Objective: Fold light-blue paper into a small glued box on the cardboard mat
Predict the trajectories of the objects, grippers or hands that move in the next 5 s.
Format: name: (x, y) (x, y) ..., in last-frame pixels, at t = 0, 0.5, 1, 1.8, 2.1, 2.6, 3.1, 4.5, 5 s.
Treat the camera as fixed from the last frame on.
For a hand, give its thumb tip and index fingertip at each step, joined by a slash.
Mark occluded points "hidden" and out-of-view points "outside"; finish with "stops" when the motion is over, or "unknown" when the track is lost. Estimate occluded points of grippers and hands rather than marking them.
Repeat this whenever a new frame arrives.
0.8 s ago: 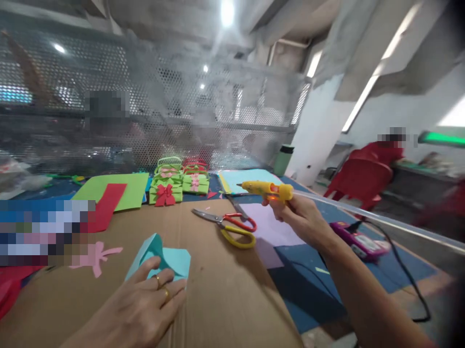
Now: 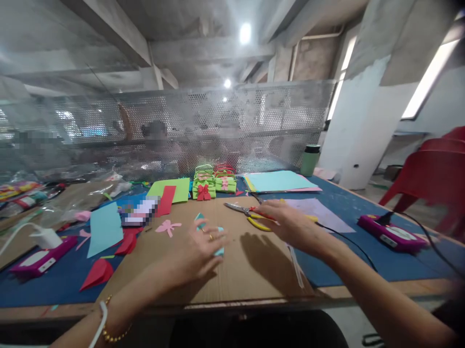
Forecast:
light-blue folded paper box: (208, 235) (205, 241) (202, 249) (209, 261) (217, 237) (217, 238) (213, 238) (213, 243) (209, 244)
left hand: (219, 252)/(227, 241) (207, 197)/(205, 209) (210, 211)/(199, 228) (207, 238)/(214, 228) (209, 218)/(214, 209) (214, 215)/(209, 221) (212, 215)/(207, 221) (214, 226)/(210, 229) (216, 227)/(211, 230)
right hand: (260, 218)/(254, 218) (224, 222)/(227, 229) (223, 225)/(224, 229) (220, 239)/(220, 235) (221, 212)/(227, 219) (217, 216)/(228, 218) (216, 210)/(228, 221) unknown

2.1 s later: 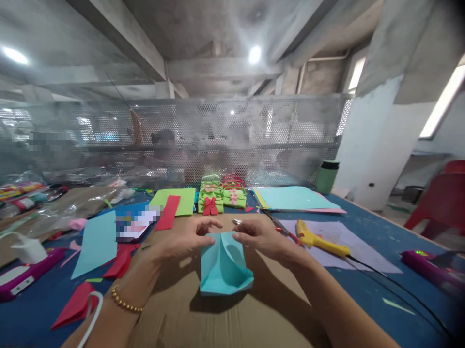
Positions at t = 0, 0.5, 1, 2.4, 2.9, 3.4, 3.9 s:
light-blue folded paper box: (225, 265) (224, 266) (220, 266) (219, 273) (215, 273) (218, 277) (222, 266)
left hand: (217, 241)/(222, 229) (223, 236)/(216, 243) (220, 237)/(214, 244) (222, 250)/(216, 253) (225, 253)/(217, 256) (224, 253)/(217, 257) (228, 243)/(218, 248)

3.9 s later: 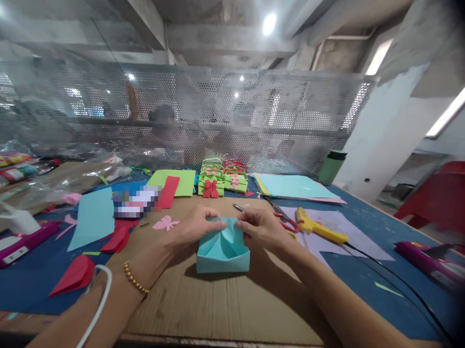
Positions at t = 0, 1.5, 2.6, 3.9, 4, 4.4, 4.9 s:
light-blue folded paper box: (223, 247) (227, 235) (228, 232) (229, 230) stops
left hand: (231, 226)/(219, 230) (227, 214)/(224, 214) (221, 211)/(219, 209) (216, 211)/(217, 207) (216, 211)/(219, 206) (214, 210)/(217, 207) (213, 210)/(217, 209)
right hand: (235, 224)/(240, 231) (241, 215)/(245, 219) (243, 212)/(245, 216) (244, 215)/(238, 210) stops

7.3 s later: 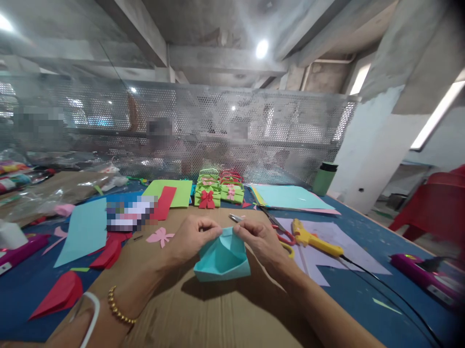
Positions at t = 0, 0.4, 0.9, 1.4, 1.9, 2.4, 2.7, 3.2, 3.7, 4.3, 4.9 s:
light-blue folded paper box: (222, 256) (222, 260) (220, 262) (226, 269) (224, 268) (231, 251) (232, 249) (235, 250) (232, 254) (229, 261) (224, 260)
left hand: (224, 230)/(222, 239) (224, 232)/(222, 242) (224, 233)/(221, 245) (228, 237)/(223, 247) (226, 237)/(221, 247) (217, 212)/(217, 226) (220, 222)/(214, 231) (220, 223)/(215, 233) (221, 226)/(213, 238) (224, 231)/(218, 242) (224, 235)/(218, 242)
right hand: (234, 227)/(245, 242) (231, 230)/(246, 244) (233, 224)/(241, 246) (228, 234)/(240, 246) (224, 237)/(232, 245) (237, 224)/(241, 233) (238, 222)/(242, 231) (237, 223)/(243, 232) (234, 227)/(240, 236) (232, 231)/(238, 240) (234, 220)/(244, 241)

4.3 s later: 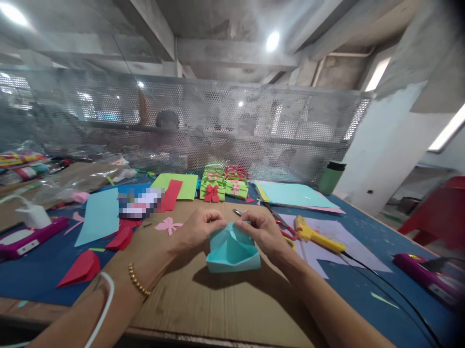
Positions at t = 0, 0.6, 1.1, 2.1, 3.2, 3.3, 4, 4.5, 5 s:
light-blue folded paper box: (233, 249) (229, 248) (229, 249) (236, 244) (245, 230) (245, 228) (244, 227) (246, 225) (244, 230)
left hand: (229, 222)/(223, 231) (229, 225)/(223, 232) (229, 226)/(222, 232) (230, 219)/(225, 224) (229, 213)/(240, 218) (236, 231)/(240, 206) (236, 230)/(237, 219) (235, 222)/(237, 221) (236, 224)/(237, 221)
right hand: (236, 222)/(243, 231) (239, 212)/(248, 232) (241, 215)/(247, 230) (238, 219)/(245, 228) (245, 214)/(253, 221) (247, 212)/(254, 219) (247, 212)/(252, 219) (250, 210)/(253, 215) (246, 214)/(252, 220)

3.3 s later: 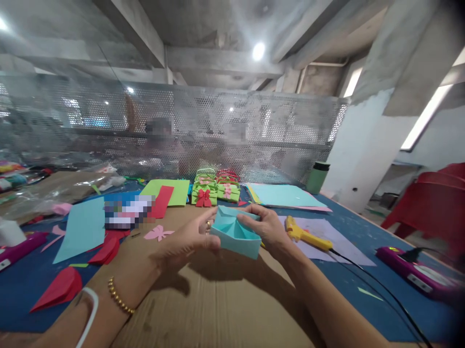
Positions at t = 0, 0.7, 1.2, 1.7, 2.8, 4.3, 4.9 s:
light-blue folded paper box: (235, 232) (234, 231) (236, 229) (235, 234) (217, 215) (222, 218) (223, 222)
left hand: (224, 235)/(230, 210) (226, 234)/(227, 223) (225, 226)/(227, 225) (225, 229)/(227, 225) (214, 213)/(212, 206) (220, 223)/(217, 210) (220, 219)/(219, 211)
right hand: (237, 216)/(245, 222) (236, 216)/(242, 222) (239, 213)/(244, 218) (236, 218)/(242, 223) (232, 226)/(235, 230) (223, 231)/(225, 228) (233, 215)/(240, 222)

